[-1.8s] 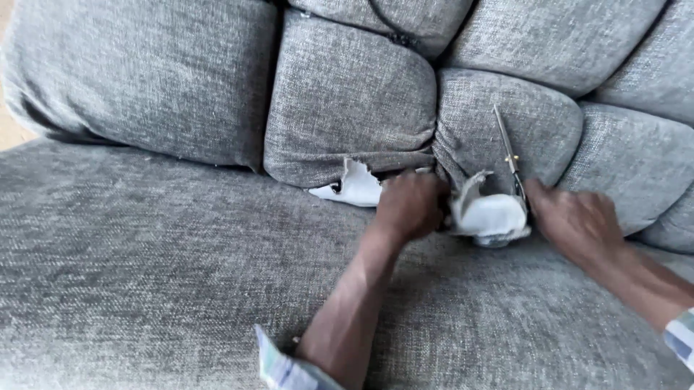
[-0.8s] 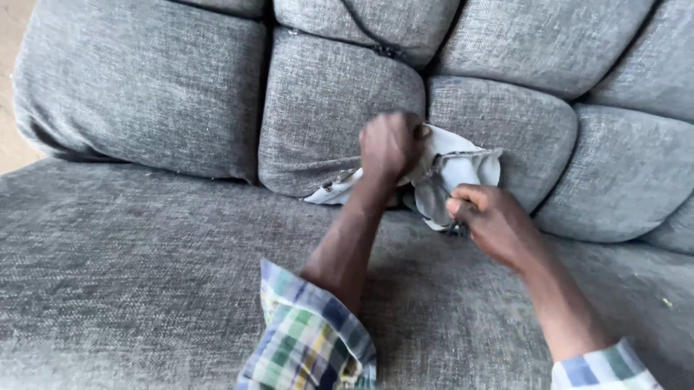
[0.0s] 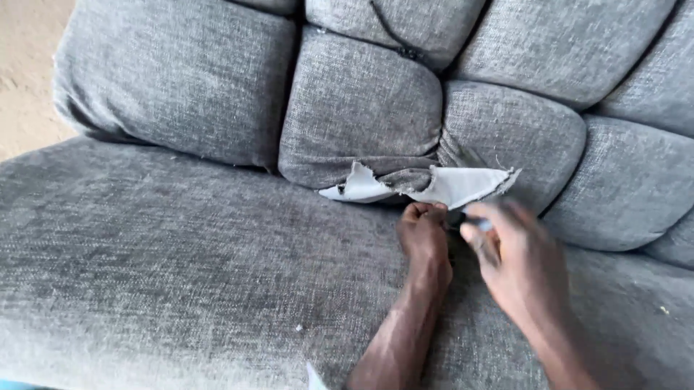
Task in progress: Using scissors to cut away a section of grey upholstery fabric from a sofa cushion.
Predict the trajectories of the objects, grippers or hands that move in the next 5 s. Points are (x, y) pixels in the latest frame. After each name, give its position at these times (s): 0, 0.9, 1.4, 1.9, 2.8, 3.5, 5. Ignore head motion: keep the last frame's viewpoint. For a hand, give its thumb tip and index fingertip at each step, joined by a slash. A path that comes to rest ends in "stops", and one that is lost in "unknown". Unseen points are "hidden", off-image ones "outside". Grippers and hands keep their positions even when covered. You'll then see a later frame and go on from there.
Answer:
black-handled metal scissors: (472, 155) (472, 155) (472, 155) (484, 180) (473, 237) (458, 236) (472, 207)
left hand: (444, 210)/(439, 209) (444, 210)/(436, 204) (446, 202)/(439, 206) (441, 200)/(436, 209) (442, 207)/(426, 203) stops
right hand: (462, 230)/(466, 218) (435, 187)/(443, 172) (487, 171)/(494, 165) (499, 226)/(512, 204) (530, 293)/(503, 234) (511, 286)/(486, 240) (532, 251)/(502, 208)

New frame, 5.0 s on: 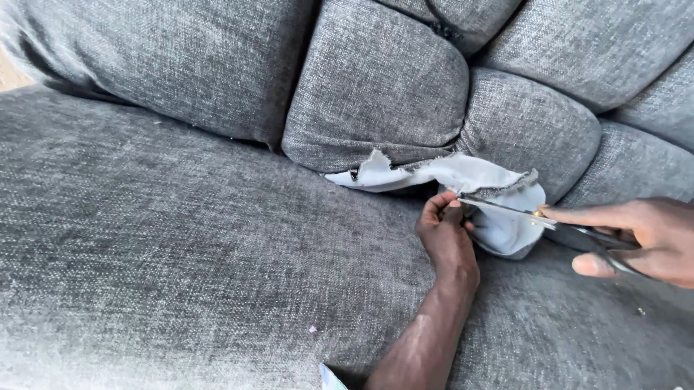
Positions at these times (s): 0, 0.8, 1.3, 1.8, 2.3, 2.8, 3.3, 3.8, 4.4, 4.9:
black-handled metal scissors: (541, 220) (537, 222) (531, 217) (523, 213) (520, 198) (521, 199) (517, 217) (522, 209) (548, 119) (526, 114)
grey upholstery fabric flap with white backing: (461, 182) (464, 180) (464, 180) (460, 182) (461, 180) (461, 182) (460, 186) (463, 185) (482, 184) (493, 178)
left hand: (459, 209)/(451, 198) (467, 204)/(453, 194) (471, 204)/(457, 197) (476, 212)/(467, 202) (478, 210)/(466, 203) (469, 209)/(454, 200) (476, 214)/(465, 203) (479, 213)/(466, 205) (475, 204)/(486, 201) (476, 187)/(477, 193)
right hand: (575, 264)/(540, 215) (582, 255)/(541, 216) (563, 272)/(531, 211) (553, 270)/(524, 212) (561, 244)/(512, 194) (570, 248)/(517, 194) (545, 273)/(520, 211) (592, 248)/(525, 204) (533, 163)/(563, 152) (520, 201)/(524, 170)

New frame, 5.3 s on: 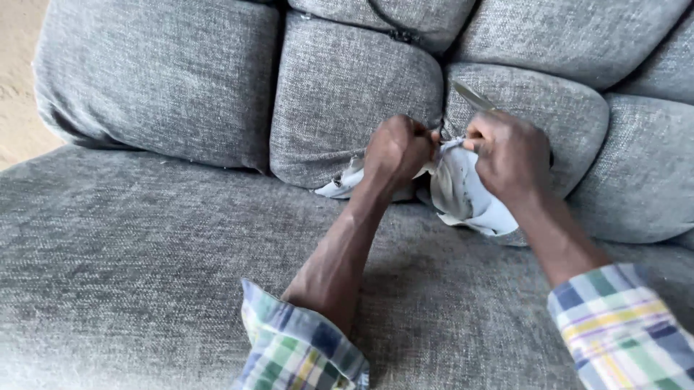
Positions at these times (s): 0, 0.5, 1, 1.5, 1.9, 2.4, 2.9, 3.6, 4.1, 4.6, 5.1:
black-handled metal scissors: (488, 108) (488, 108) (488, 108) (488, 108) (488, 108) (488, 108) (511, 134) outside (653, 318) (541, 312) (482, 257)
grey upholstery fabric flap with white backing: (453, 179) (453, 179) (471, 194) (496, 189) (490, 165) (496, 171) (488, 184) (489, 214) (460, 212) (442, 236) (416, 227)
left hand: (434, 141)/(436, 154) (441, 140)/(444, 139) (452, 160)/(447, 150) (476, 224)/(463, 199) (482, 165)/(459, 155) (495, 160)/(477, 156) (476, 176)/(451, 174) (445, 234)/(449, 237) (458, 232)/(439, 221) (439, 261)/(428, 271) (421, 225)/(426, 224)
right hand: (467, 139)/(472, 146) (480, 161)/(482, 162) (482, 158)/(490, 143) (550, 185)/(541, 181) (531, 135)/(549, 88) (550, 155)/(557, 136) (519, 205)/(549, 173) outside outside outside/(537, 368) (476, 379)/(466, 299)

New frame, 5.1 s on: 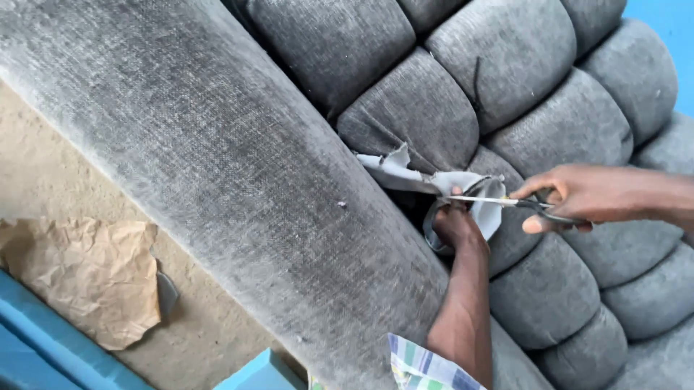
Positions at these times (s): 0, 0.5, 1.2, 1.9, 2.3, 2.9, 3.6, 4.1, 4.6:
black-handled metal scissors: (507, 202) (502, 197) (491, 206) (494, 215) (499, 215) (493, 217) (497, 215) (486, 220) (484, 219)
left hand: (454, 186)/(454, 190) (465, 199)/(457, 199) (464, 198)/(452, 209) (467, 199)/(457, 208) (472, 201)/(460, 210) (463, 211)/(457, 206) stops
right hand: (520, 227)/(506, 204) (520, 205)/(506, 207) (505, 219)/(499, 219) (516, 229)/(510, 219) (521, 257)/(509, 219) (519, 231)/(504, 222) (529, 229)/(507, 222) (506, 231)/(498, 228) (497, 238)/(493, 230)

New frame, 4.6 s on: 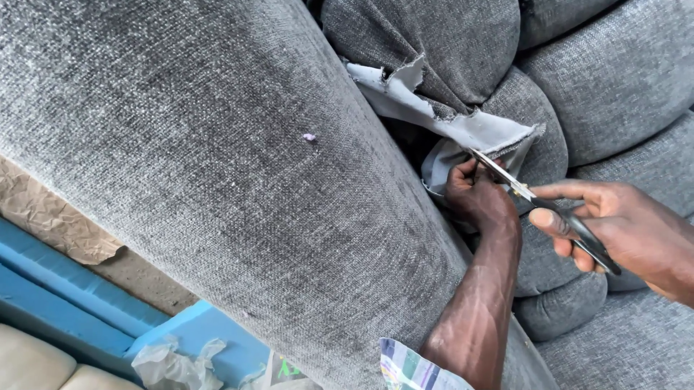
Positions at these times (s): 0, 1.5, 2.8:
black-handled metal scissors: (523, 191) (541, 166) (541, 168)
left hand: (486, 164)/(480, 163) (478, 158)/(480, 166) (489, 169)/(490, 173)
right hand: (532, 216)/(524, 200) (580, 197)/(541, 163) (560, 227)/(524, 170)

